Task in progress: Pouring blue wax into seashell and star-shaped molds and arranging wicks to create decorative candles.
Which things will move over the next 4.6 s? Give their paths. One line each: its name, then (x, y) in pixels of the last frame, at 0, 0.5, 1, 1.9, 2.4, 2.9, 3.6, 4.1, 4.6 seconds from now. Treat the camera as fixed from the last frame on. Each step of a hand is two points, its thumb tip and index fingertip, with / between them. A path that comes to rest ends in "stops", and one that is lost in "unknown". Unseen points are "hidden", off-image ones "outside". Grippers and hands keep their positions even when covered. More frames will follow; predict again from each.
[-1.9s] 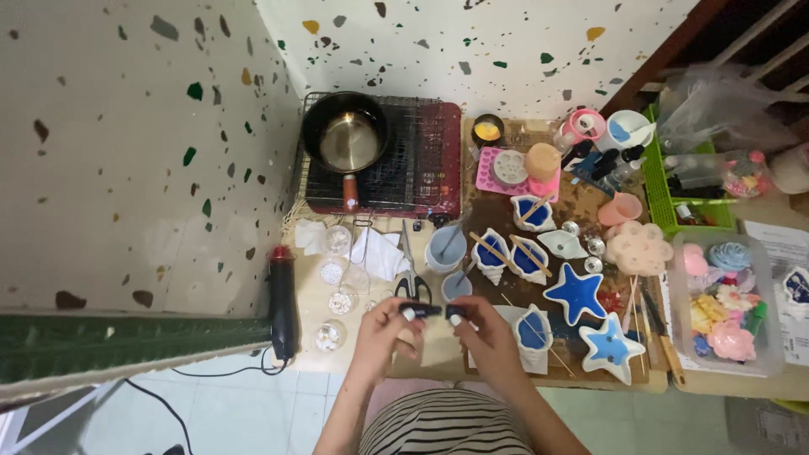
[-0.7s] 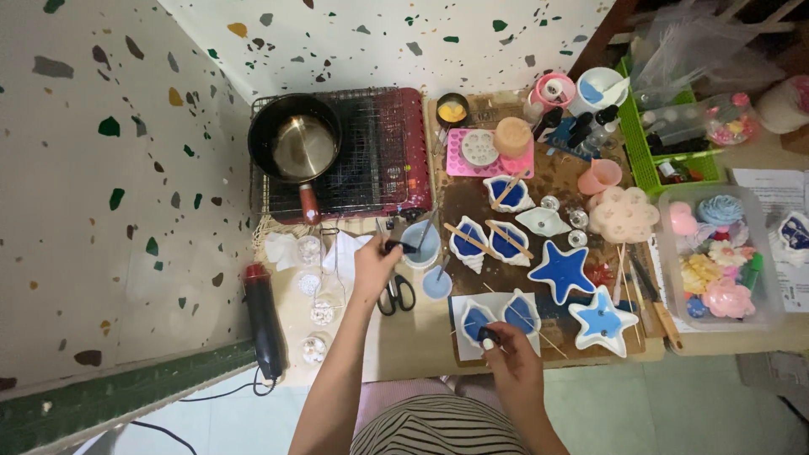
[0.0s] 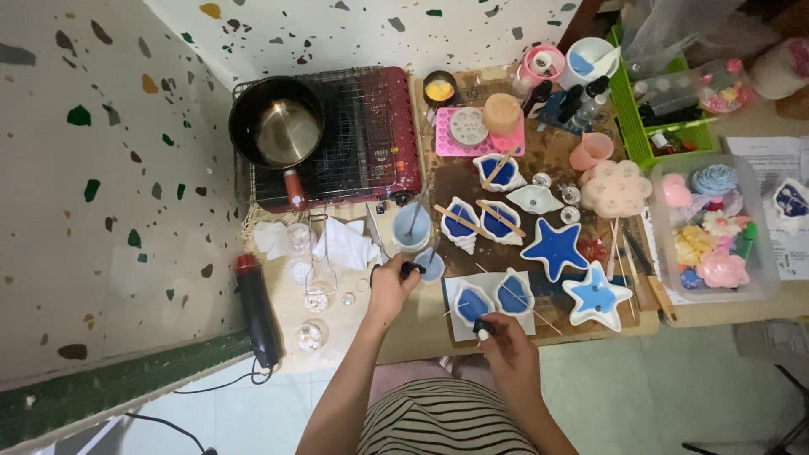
small dark dye bottle: (412, 268) (395, 268) (381, 287) (502, 206) (654, 162) (713, 89) (674, 101) hidden hidden
black bottle cap: (482, 326) (449, 286) (394, 284) (528, 196) (675, 160) hidden hidden hidden hidden
left hand: (416, 272)/(408, 267) (380, 273)/(390, 283) (366, 286)/(376, 290) (476, 212)/(481, 214) (669, 185)/(647, 144) (688, 115)/(731, 119) (507, 233)/(537, 219) (488, 226)/(532, 203) (420, 270)/(471, 257)
right hand: (484, 338)/(484, 318) (451, 302)/(449, 277) (402, 294)/(390, 274) (534, 214)/(530, 178) (684, 161)/(671, 162) (725, 90)/(725, 82) (668, 105)/(672, 95) (654, 131)/(603, 145) (459, 280)/(454, 262)

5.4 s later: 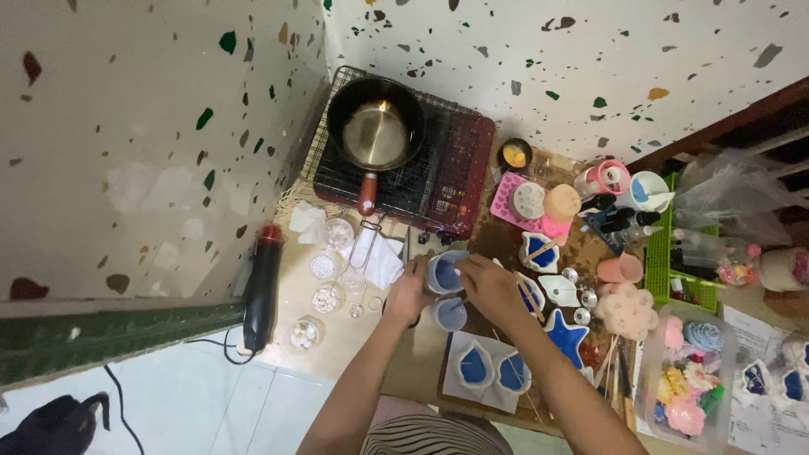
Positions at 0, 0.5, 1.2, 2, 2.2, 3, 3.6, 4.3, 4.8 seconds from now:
metal stirring spoon: (458, 305) (458, 305) (458, 305) (458, 311) (456, 316) (457, 320) (456, 322) (450, 324) (449, 318)
metal stirring spoon: (451, 269) (450, 269) (449, 270) (466, 262) stops
left hand: (432, 295)/(427, 256) (433, 300)/(430, 255) (431, 299)/(433, 257) (437, 339)/(430, 310) (442, 341)/(439, 307) stops
right hand: (460, 279)/(456, 267) (455, 278)/(451, 270) (456, 278)/(450, 269) (464, 310)/(463, 301) (459, 320)/(458, 310) (456, 329)/(456, 324) (458, 329)/(454, 323) (452, 328)/(454, 325) (451, 328)/(449, 321)

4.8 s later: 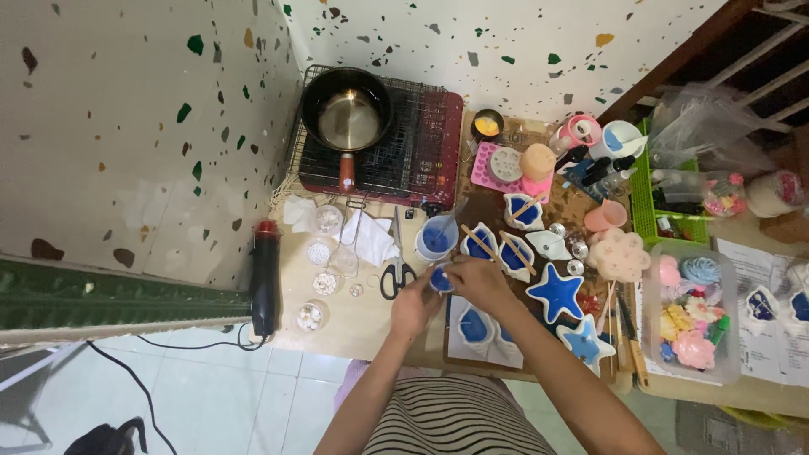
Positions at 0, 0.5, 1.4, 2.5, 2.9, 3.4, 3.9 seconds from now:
metal stirring spoon: (444, 272) (446, 274) (451, 271) (513, 294) (538, 349) (537, 329) (537, 329)
left hand: (440, 295)/(433, 264) (440, 297)/(432, 265) (436, 297)/(428, 262) (428, 289)/(429, 281) (428, 274)/(427, 269) (432, 280)/(425, 282) (426, 291)/(424, 291)
right hand: (448, 283)/(446, 277) (451, 281)/(447, 276) (461, 287)/(457, 277) (547, 321)/(541, 315) (552, 367)/(549, 363) (472, 334)/(481, 318) (438, 307)/(451, 289)

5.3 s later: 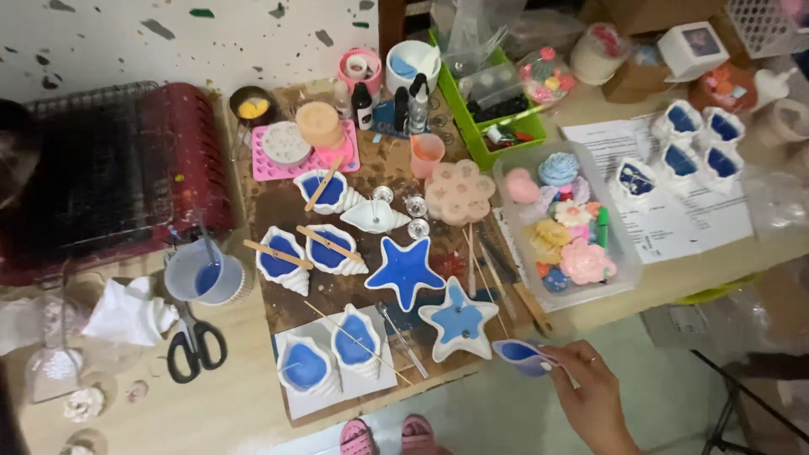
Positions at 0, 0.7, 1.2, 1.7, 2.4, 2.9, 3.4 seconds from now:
small translucent pouring cup: (523, 358) (510, 331) (509, 328) (496, 329) (499, 321) (492, 322) (478, 306)
right hand: (555, 367)/(546, 346) (538, 339)/(528, 320) (539, 337)/(527, 319) (523, 337)/(513, 323) (527, 335)/(514, 315) (518, 340)/(504, 318) (499, 324)/(488, 304)

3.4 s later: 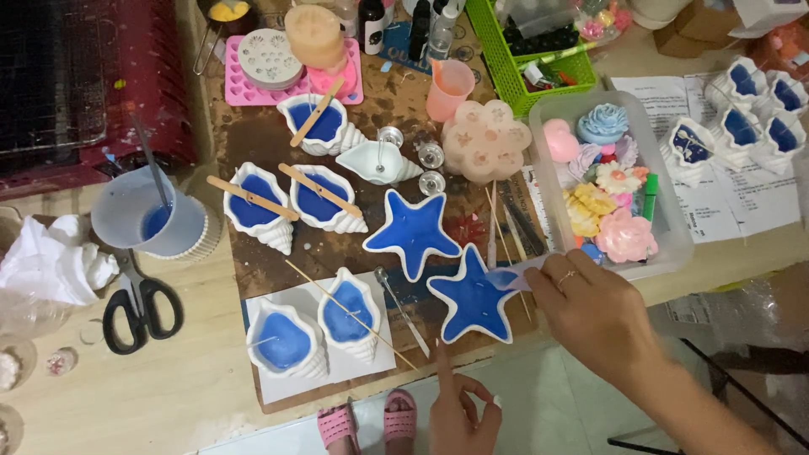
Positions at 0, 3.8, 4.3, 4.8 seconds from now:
small translucent pouring cup: (518, 277) (545, 326) (520, 319) (502, 283)
right hand: (545, 299)/(533, 274) (573, 343)/(562, 319) (544, 337)/(528, 310) (522, 291)/(513, 274)

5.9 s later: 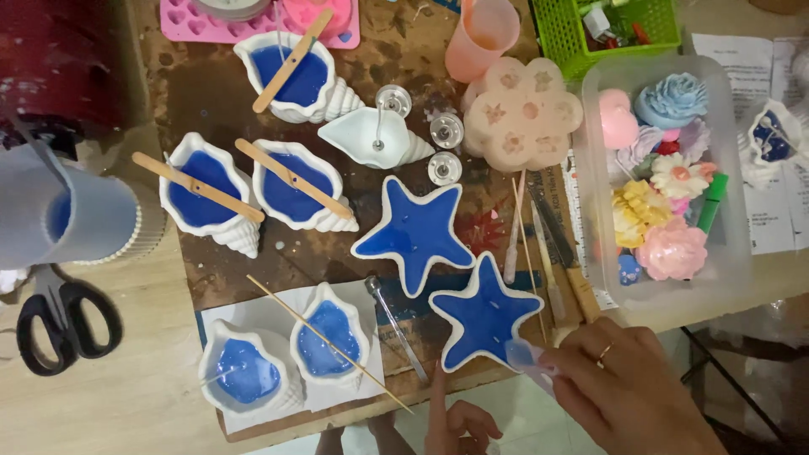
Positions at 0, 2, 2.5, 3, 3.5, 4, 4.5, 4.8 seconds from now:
small translucent pouring cup: (531, 361) (554, 342) outside (414, 29) (346, 7) stops
large translucent pouring cup: (61, 210) (61, 210) (61, 210) (61, 210) (88, 208) (122, 207) (139, 205) (145, 206)
metal stirring spoon: (35, 145) (35, 145) (35, 145) (35, 145) (25, 173) outside outside outside
right hand: (559, 387)/(548, 360) (590, 352)/(584, 327) outside (432, 44)/(441, 45) (69, 160)/(87, 116) (14, 221)/(16, 203) (25, 225)/(30, 211) (37, 228)/(45, 217)

